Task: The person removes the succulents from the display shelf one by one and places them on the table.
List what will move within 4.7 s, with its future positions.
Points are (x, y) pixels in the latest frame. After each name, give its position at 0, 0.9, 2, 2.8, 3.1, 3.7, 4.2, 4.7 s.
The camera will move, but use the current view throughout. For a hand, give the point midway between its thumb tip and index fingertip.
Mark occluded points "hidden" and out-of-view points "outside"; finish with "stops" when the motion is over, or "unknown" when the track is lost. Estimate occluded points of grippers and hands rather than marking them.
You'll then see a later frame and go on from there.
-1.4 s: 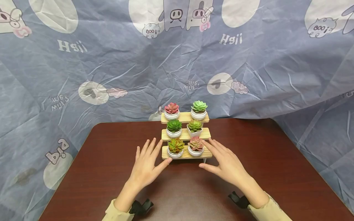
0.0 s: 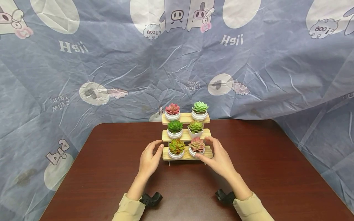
pale pink succulent in round white pot: (197, 147) (197, 147) (198, 147) (194, 150) (192, 153) (188, 159) (184, 163) (180, 168)
right hand: (205, 147) (202, 149) (202, 149) (198, 154) (196, 156) (192, 162) (188, 166) (184, 171)

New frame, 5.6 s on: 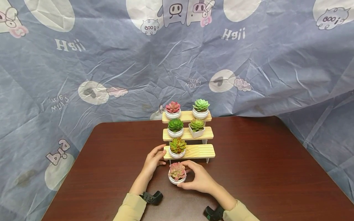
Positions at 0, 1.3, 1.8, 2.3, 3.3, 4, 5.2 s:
right hand: (182, 175) (180, 178) (179, 178) (180, 177) (185, 166) (187, 158) (182, 150)

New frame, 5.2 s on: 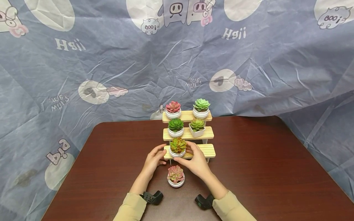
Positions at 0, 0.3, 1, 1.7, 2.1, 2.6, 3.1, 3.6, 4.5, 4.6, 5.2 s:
yellow-green red-tipped succulent in round white pot: (178, 147) (178, 148) (178, 148) (182, 151) (186, 155) (191, 160) (195, 162) (197, 166) (197, 170) stops
right hand: (183, 150) (182, 150) (183, 150) (185, 154) (189, 158) (195, 162) (198, 165) (201, 169) (201, 174) stops

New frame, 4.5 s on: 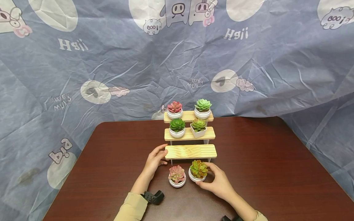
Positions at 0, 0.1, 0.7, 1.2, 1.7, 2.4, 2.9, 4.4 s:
right hand: (202, 174) (202, 174) (202, 175) (202, 176) (203, 174) (205, 160) (207, 150) (204, 131)

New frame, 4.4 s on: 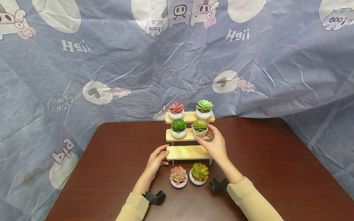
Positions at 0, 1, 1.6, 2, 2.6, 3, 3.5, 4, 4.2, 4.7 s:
light green succulent in square white pot: (200, 128) (201, 129) (206, 137) (208, 142) (213, 151) (216, 157) (218, 162) (219, 166) (219, 168) (219, 170)
right hand: (205, 131) (205, 132) (211, 140) (214, 145) (219, 154) (221, 160) (223, 166) (224, 170) (224, 172) (225, 174)

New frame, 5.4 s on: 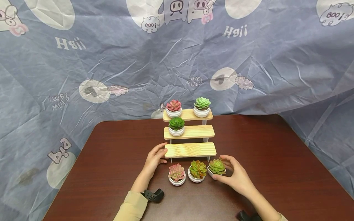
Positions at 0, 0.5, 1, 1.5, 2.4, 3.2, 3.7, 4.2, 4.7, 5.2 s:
right hand: (221, 167) (218, 157) (213, 149) (207, 141) (193, 132) (186, 129) (184, 128) (182, 128) (183, 129) (186, 131)

